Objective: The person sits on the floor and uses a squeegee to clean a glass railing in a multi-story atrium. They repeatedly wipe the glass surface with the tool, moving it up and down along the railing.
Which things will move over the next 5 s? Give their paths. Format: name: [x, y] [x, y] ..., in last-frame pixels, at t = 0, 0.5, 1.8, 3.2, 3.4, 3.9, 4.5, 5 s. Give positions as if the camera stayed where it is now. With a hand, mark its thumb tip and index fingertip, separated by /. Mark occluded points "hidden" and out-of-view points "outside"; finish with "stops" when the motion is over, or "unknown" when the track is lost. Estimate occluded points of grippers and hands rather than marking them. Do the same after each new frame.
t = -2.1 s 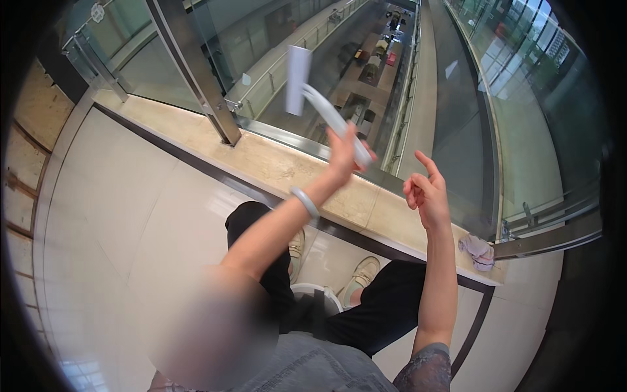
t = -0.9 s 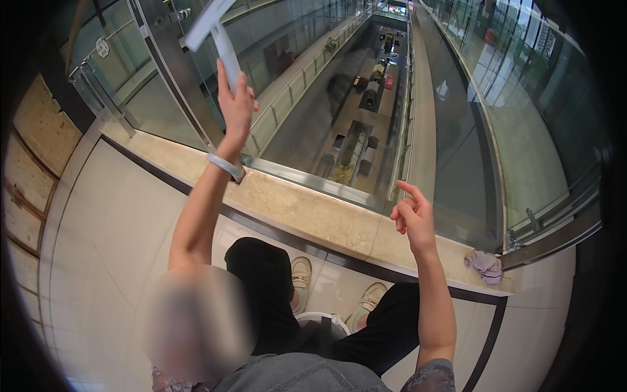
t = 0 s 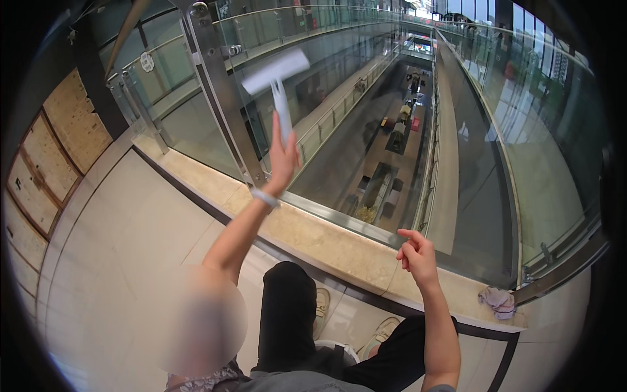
white squeegee: [280, 96] [268, 65] outside [466, 94] [449, 154] [537, 110] [540, 154] [539, 188]
left hand: [295, 133]/[274, 113] [283, 101]/[263, 81] [339, 43]/[310, 8] [455, 152]/[449, 109] [437, 199]/[434, 159] [406, 207]/[412, 177] [397, 211]/[412, 186] [397, 212]/[412, 190]
right hand: [406, 246]/[399, 233] [403, 247]/[394, 237] [390, 254]/[385, 246] [414, 238]/[426, 218] [415, 237]/[438, 214] [514, 183]/[532, 163] [514, 214]/[538, 196] [504, 227]/[534, 214]

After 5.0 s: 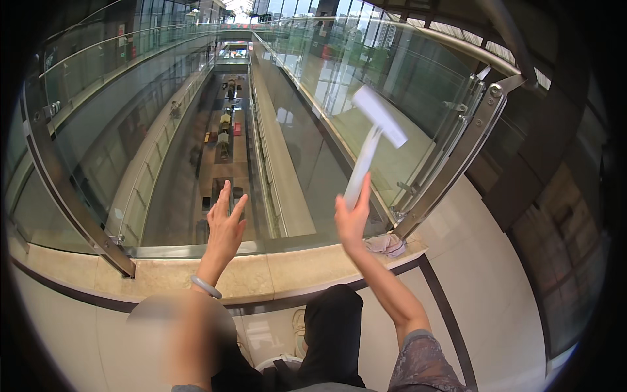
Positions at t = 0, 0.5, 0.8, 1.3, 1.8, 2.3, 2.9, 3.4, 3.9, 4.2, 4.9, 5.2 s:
white squeegee: [371, 143] [443, 110] [372, 174] [406, 177] [423, 189] [398, 212] [363, 229] [352, 227] [332, 234] [302, 246] [270, 253] [274, 246]
left hand: [240, 223]/[244, 197] [240, 224]/[247, 202] [235, 226]/[243, 206] [237, 226]/[245, 208] [238, 225]/[246, 209] [237, 227]/[246, 212] [238, 229]/[247, 216] [239, 230]/[245, 217] [236, 230]/[245, 218] [240, 229]/[248, 216] [241, 232]/[250, 214] [235, 240]/[238, 219]
right hand: [348, 189]/[375, 166] [416, 134]/[437, 127] [352, 214]/[374, 197] [387, 199]/[396, 191] [400, 204]/[409, 201] [377, 231]/[385, 225] [348, 239]/[351, 236] [363, 234]/[362, 234] [345, 236]/[336, 238] [317, 243]/[306, 246] [288, 244]/[275, 248] [293, 249]/[278, 251]

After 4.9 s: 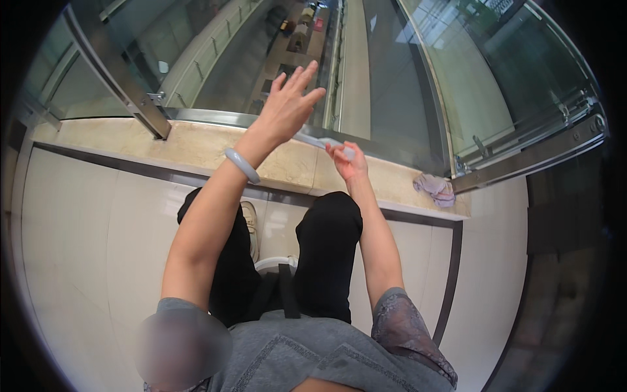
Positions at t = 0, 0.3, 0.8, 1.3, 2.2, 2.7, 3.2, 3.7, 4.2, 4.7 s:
white squeegee: [323, 143] [333, 135] [248, 147] [122, 115] [58, 100] [45, 85] hidden hidden hidden hidden
left hand: [302, 107]/[319, 89] [291, 113]/[303, 90] [192, 129]/[189, 103] [124, 168]/[113, 149] [87, 156]/[86, 142] [70, 139]/[68, 126] [64, 128]/[62, 115] [67, 124]/[66, 111] [74, 115]/[73, 102] [75, 105]/[74, 92]
right hand: [347, 140]/[330, 140] [354, 146]/[335, 143] [275, 183]/[269, 149] [152, 163]/[146, 134] [69, 140]/[64, 116] [54, 120]/[48, 99] [60, 60]/[59, 41] unknown

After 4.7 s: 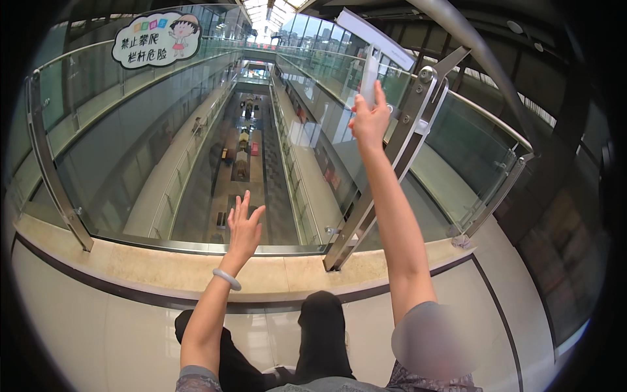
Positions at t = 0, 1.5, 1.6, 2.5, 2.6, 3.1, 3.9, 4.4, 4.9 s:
white squeegee: [371, 67] [294, 172] [295, 171] [361, 152] [338, 158] [292, 183] [319, 194] [331, 208] [332, 215]
left hand: [256, 228]/[263, 210] [246, 222]/[249, 203] [245, 223]/[248, 203] [239, 224]/[245, 205] [239, 224]/[245, 206] [239, 226]/[244, 207] [234, 227]/[241, 209] stops
right hand: [355, 103]/[372, 88] [273, 206]/[298, 190] [276, 203]/[301, 189] [335, 157]/[346, 155] [309, 171]/[322, 164] [270, 214]/[287, 201] [278, 209]/[308, 205] [287, 222]/[317, 219] [293, 229]/[319, 224]

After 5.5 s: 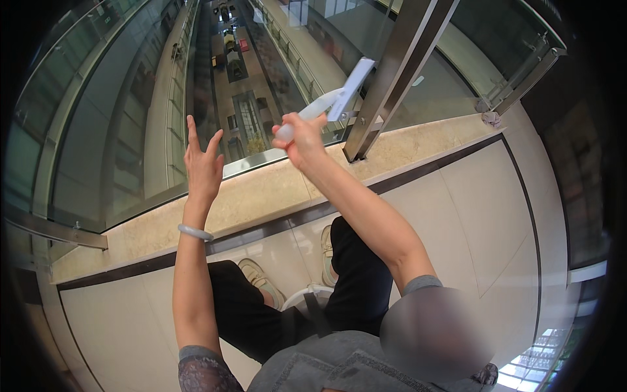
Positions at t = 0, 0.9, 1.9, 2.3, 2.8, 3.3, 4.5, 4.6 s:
white squeegee: [330, 99] [269, 100] hidden [246, 29] outside outside [322, 118] [311, 119]
right hand: [279, 118]/[301, 111] [256, 157]/[279, 117] outside [250, 102]/[263, 59] [237, 64]/[253, 22] [222, 3]/outside [348, 147]/[355, 139] [341, 146]/[347, 137]

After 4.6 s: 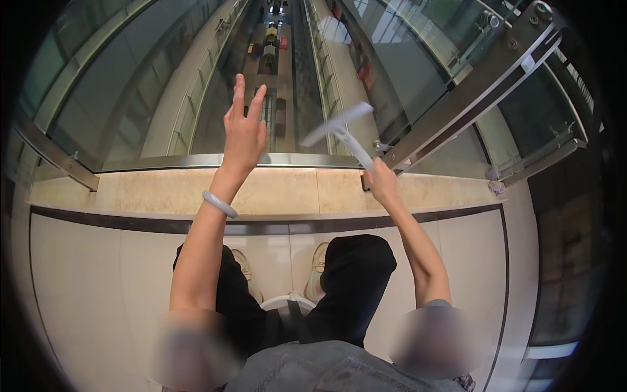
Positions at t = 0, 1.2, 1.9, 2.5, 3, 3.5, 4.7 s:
white squeegee: [348, 138] [365, 168] [353, 170] [361, 175] [308, 130] [279, 101] outside
left hand: [259, 120]/[264, 85] [259, 123]/[273, 90] [258, 124]/[269, 90] [256, 123]/[267, 89] [269, 116]/[255, 78] [272, 113]/[248, 78] outside
right hand: [366, 172]/[375, 167] [379, 198]/[387, 193] [366, 199]/[375, 195] [367, 205]/[374, 202] [314, 169]/[324, 165] [293, 151]/[307, 149] [289, 195]/[282, 176]

